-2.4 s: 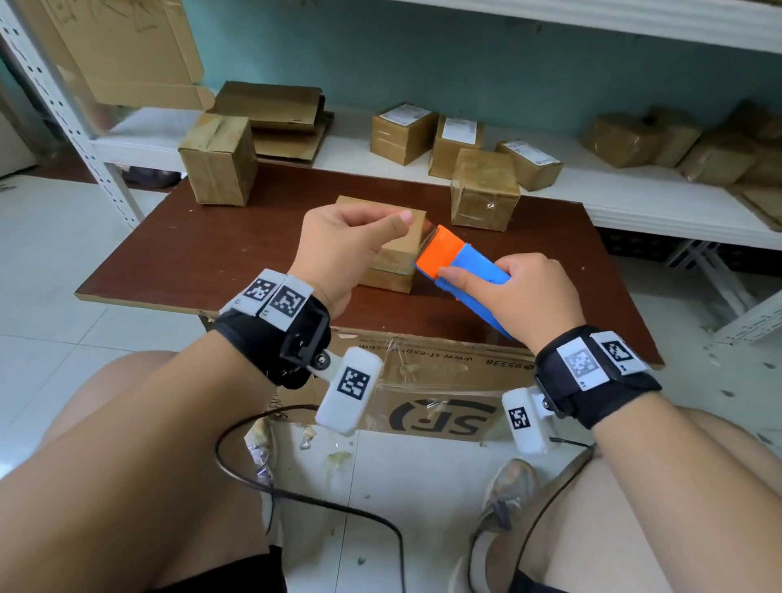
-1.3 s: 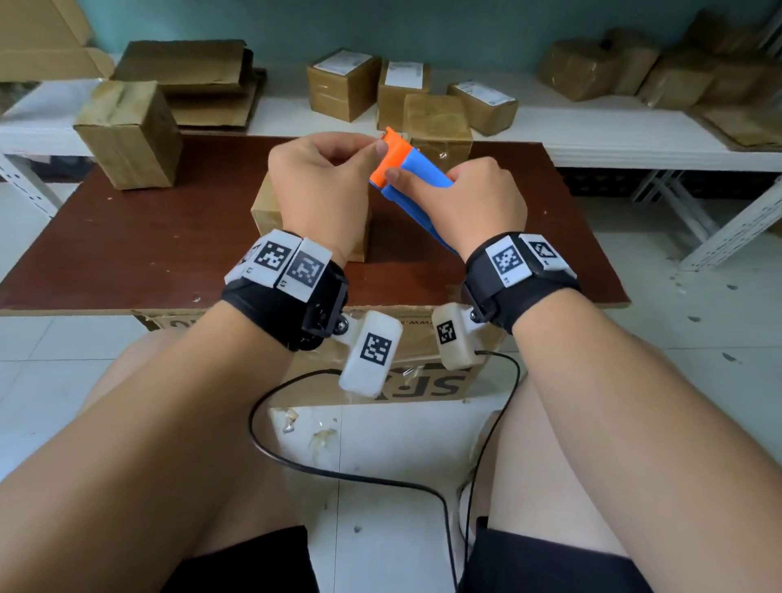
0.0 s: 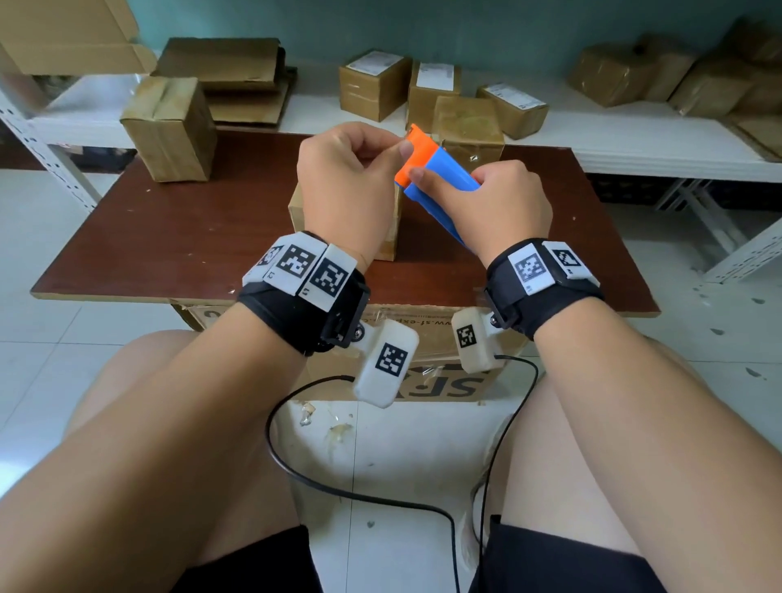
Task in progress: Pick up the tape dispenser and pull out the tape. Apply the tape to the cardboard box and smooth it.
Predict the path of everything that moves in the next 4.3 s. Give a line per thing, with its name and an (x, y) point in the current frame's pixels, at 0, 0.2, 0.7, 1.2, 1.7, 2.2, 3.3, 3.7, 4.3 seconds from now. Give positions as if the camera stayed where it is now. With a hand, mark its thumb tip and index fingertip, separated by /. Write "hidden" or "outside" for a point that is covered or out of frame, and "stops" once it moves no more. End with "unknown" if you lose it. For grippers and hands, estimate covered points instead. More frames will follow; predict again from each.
blue and orange tape dispenser: (437, 175) (513, 177) (454, 227) (506, 210) stops
small brown cardboard box: (348, 220) (348, 220) (348, 220) (348, 220) (348, 220) (355, 204) (374, 236) (379, 240) (381, 245)
piece of clear tape: hidden hidden (354, 156) (367, 173) (376, 163) (386, 160) (378, 179) (384, 195) (387, 220)
left hand: (401, 143)/(401, 151) (453, 131)/(443, 144) (345, 148)/(340, 153) (369, 160)/(362, 164) (347, 126)/(284, 87) (335, 179)/(288, 152) (393, 202)/(344, 208) (395, 205)/(370, 198) (378, 198)/(367, 188)
right hand: (412, 163)/(478, 208) (492, 147)/(532, 196) (431, 178)/(445, 180) (366, 185)/(378, 195) (381, 173)/(390, 183) (398, 168)/(400, 182) (393, 179)/(398, 192) (392, 184)/(402, 203) (380, 210)/(400, 220)

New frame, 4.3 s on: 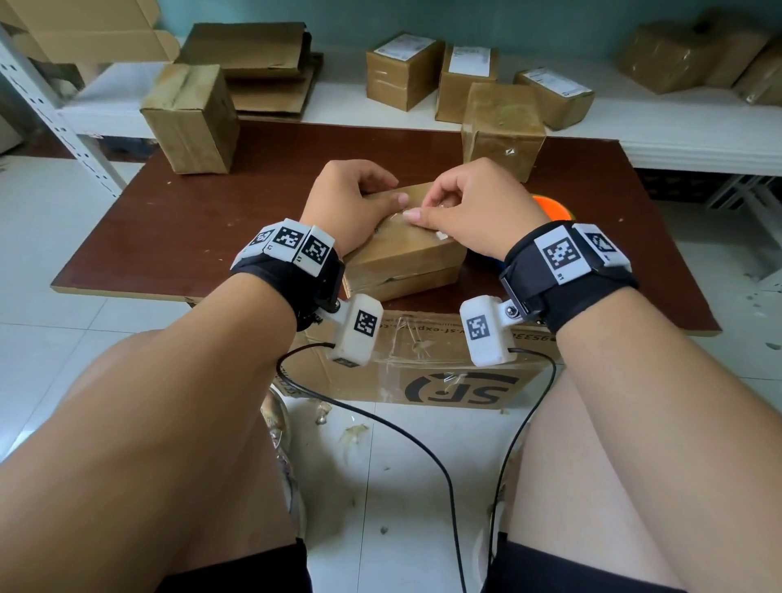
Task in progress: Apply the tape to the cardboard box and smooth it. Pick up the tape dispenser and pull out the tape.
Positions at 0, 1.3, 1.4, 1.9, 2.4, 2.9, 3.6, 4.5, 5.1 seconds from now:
blue and orange tape dispenser: (550, 210) (550, 210) (550, 210) (550, 210) (495, 222) (474, 136) (462, 166) (447, 206) (440, 220)
small brown cardboard box: (406, 251) (390, 145) (393, 153) (378, 219) (366, 222) (366, 243) stops
piece of clear tape: (413, 220) (409, 165) (409, 167) hidden hidden hidden hidden hidden hidden
left hand: (404, 196)/(392, 185) (385, 124)/(300, 100) (372, 117)/(313, 102) (390, 200)/(329, 186) (350, 189)/(297, 180) (393, 108)/(391, 107) (384, 117)/(416, 179) (390, 166)/(398, 168) (396, 177)/(376, 164)
right hand: (406, 210)/(427, 221) (465, 129)/(465, 121) (459, 130)/(459, 138) (416, 185)/(420, 210) (480, 243)/(524, 248) (532, 119)/(475, 123) (476, 91)/(439, 150) (411, 225)/(505, 239) (408, 244)/(493, 254)

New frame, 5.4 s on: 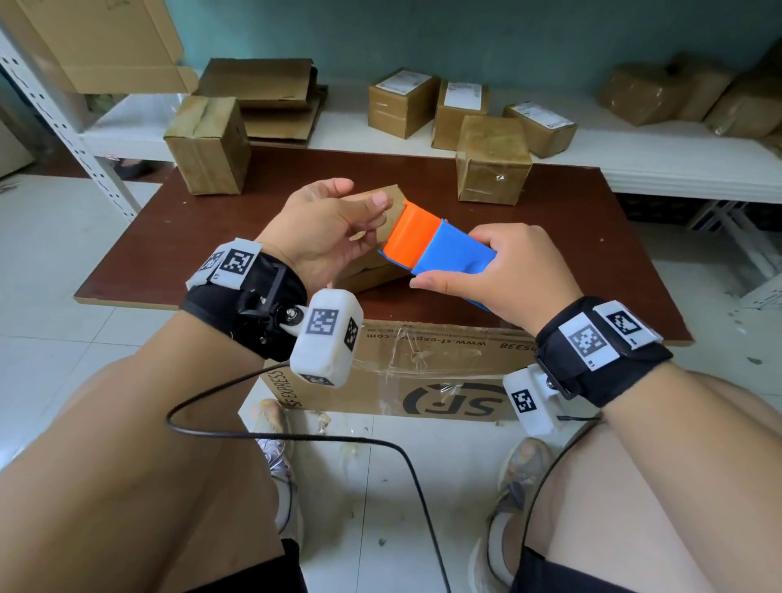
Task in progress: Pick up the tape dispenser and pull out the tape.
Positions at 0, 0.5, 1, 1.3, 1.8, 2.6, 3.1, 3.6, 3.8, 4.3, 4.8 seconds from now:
blue and orange tape dispenser: (440, 247) (467, 245) (472, 230) (472, 216) (475, 211) (466, 213) (462, 231) (468, 227) (468, 236) (454, 241) (456, 205)
piece of clear tape: hidden (405, 191) (433, 193) (442, 181) (446, 176) (393, 180) (391, 187) (388, 196) (402, 210) (390, 218) (405, 177)
left hand: (382, 204)/(352, 185) (387, 188)/(353, 169) (434, 205)/(415, 182) (433, 198)/(420, 203) (432, 194)/(408, 201) (407, 177)/(318, 139) (400, 189)/(393, 190) (388, 185)/(370, 163) (386, 193)/(379, 193) (374, 201)/(364, 201) (394, 164)/(384, 164)
right hand: (414, 272)/(489, 276) (442, 264)/(518, 277) (439, 239)/(504, 261) (436, 225)/(498, 255) (439, 218)/(504, 246) (436, 225)/(505, 249) (435, 252)/(507, 264) (440, 254)/(512, 259) (446, 260)/(513, 260) (434, 269)/(498, 265) (427, 229)/(478, 216)

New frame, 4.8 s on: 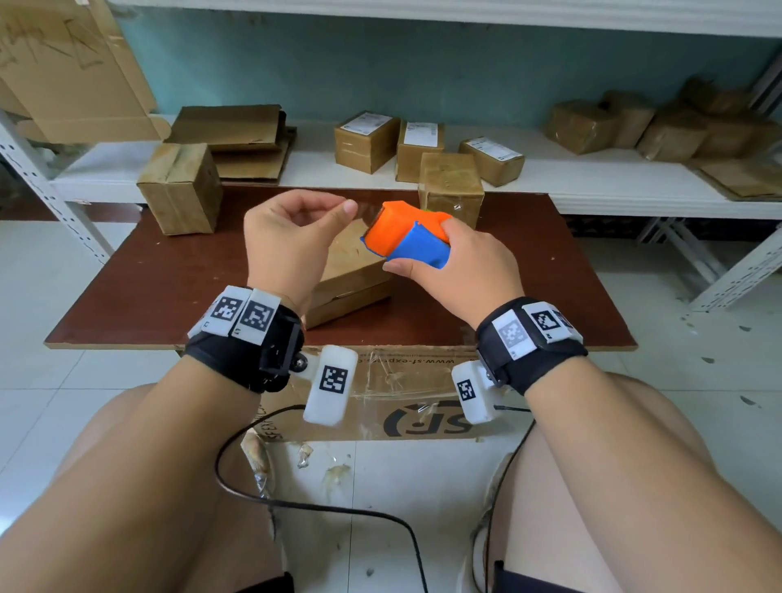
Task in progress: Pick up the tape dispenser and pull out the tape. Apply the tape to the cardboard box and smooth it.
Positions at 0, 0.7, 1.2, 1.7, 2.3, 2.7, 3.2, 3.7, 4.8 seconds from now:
blue and orange tape dispenser: (412, 237) (408, 234) (421, 223) (442, 263) (461, 249) stops
small brown cardboard box: (345, 274) (345, 274) (345, 274) (345, 274) (345, 274) (345, 274) (338, 268) (333, 275) (329, 278)
piece of clear tape: (363, 215) hidden hidden (347, 207) (321, 242) (311, 221) (338, 206) (317, 238) (321, 248)
left hand: (352, 204)/(343, 205) (375, 214)/(376, 212) (393, 206)/(397, 202) (339, 199)/(334, 198) (320, 228)/(318, 230) (307, 210)/(305, 213) (329, 240)/(287, 233) (297, 227)/(289, 225) (301, 250)/(298, 255)
right hand: (386, 260)/(433, 245) (385, 250)/(442, 269) (394, 232)/(442, 261) (432, 237)/(464, 251) (322, 250)/(334, 249) (308, 228)/(324, 237) (348, 203)/(352, 212) (324, 231)/(328, 236) (311, 242)/(334, 229)

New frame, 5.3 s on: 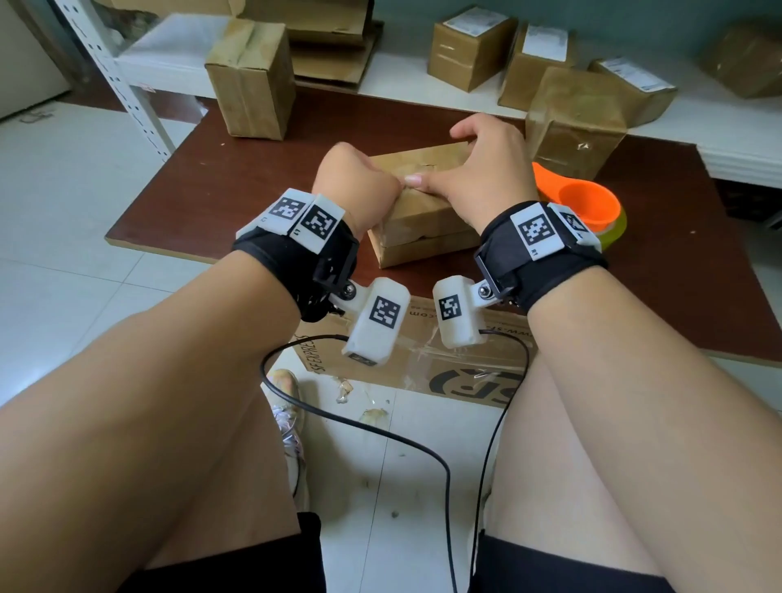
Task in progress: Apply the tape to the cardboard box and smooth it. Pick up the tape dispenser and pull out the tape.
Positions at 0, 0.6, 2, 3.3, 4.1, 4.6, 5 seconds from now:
blue and orange tape dispenser: (584, 205) (584, 205) (602, 113) (504, 173) (496, 201) (542, 216) (552, 171)
small brown cardboard box: (422, 208) (441, 150) (430, 181) stops
piece of clear tape: (413, 178) (422, 159) hidden hidden hidden hidden hidden
piece of clear tape: hidden hidden hidden hidden (437, 160) (500, 168) hidden
left hand: (393, 172)/(372, 175) (413, 112)/(369, 137) (496, 89)/(498, 127) (453, 113)/(470, 133) (432, 145)/(442, 150) (492, 142)/(485, 144) (524, 148)/(525, 147)
right hand: (409, 172)/(451, 134) (433, 123)/(503, 112) (689, 101)/(633, 103) (480, 180)/(562, 222) (472, 219)/(562, 244) (519, 223)/(598, 262) (517, 173)/(578, 223)

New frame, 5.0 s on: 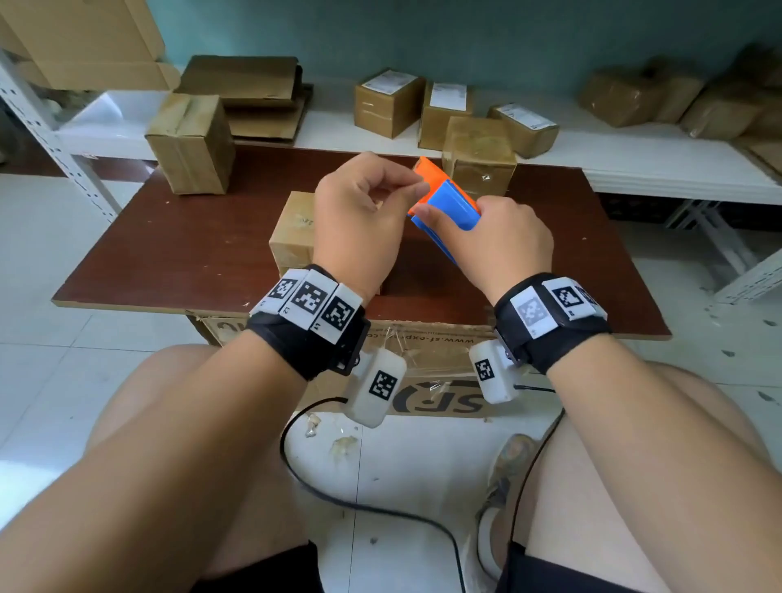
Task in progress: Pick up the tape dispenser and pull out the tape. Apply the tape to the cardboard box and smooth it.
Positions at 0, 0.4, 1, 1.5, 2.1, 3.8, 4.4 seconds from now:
blue and orange tape dispenser: (445, 203) (443, 196) (443, 188) (492, 175) (440, 240) (484, 234) (484, 234)
small brown cardboard box: (299, 232) (299, 232) (299, 232) (299, 232) (299, 232) (363, 241) (359, 246)
piece of clear tape: hidden hidden hidden hidden (324, 159) hidden (345, 167)
left hand: (415, 188)/(415, 187) (404, 188)/(405, 189) (406, 175)/(409, 179) (473, 186)/(475, 193) (299, 143)/(296, 154) unknown
right hand: (416, 207)/(476, 241) (409, 203)/(465, 237) (411, 191)/(460, 224) (466, 175)/(499, 212) (428, 225)/(459, 220) (368, 214)/(408, 200) (396, 159)/(384, 170)

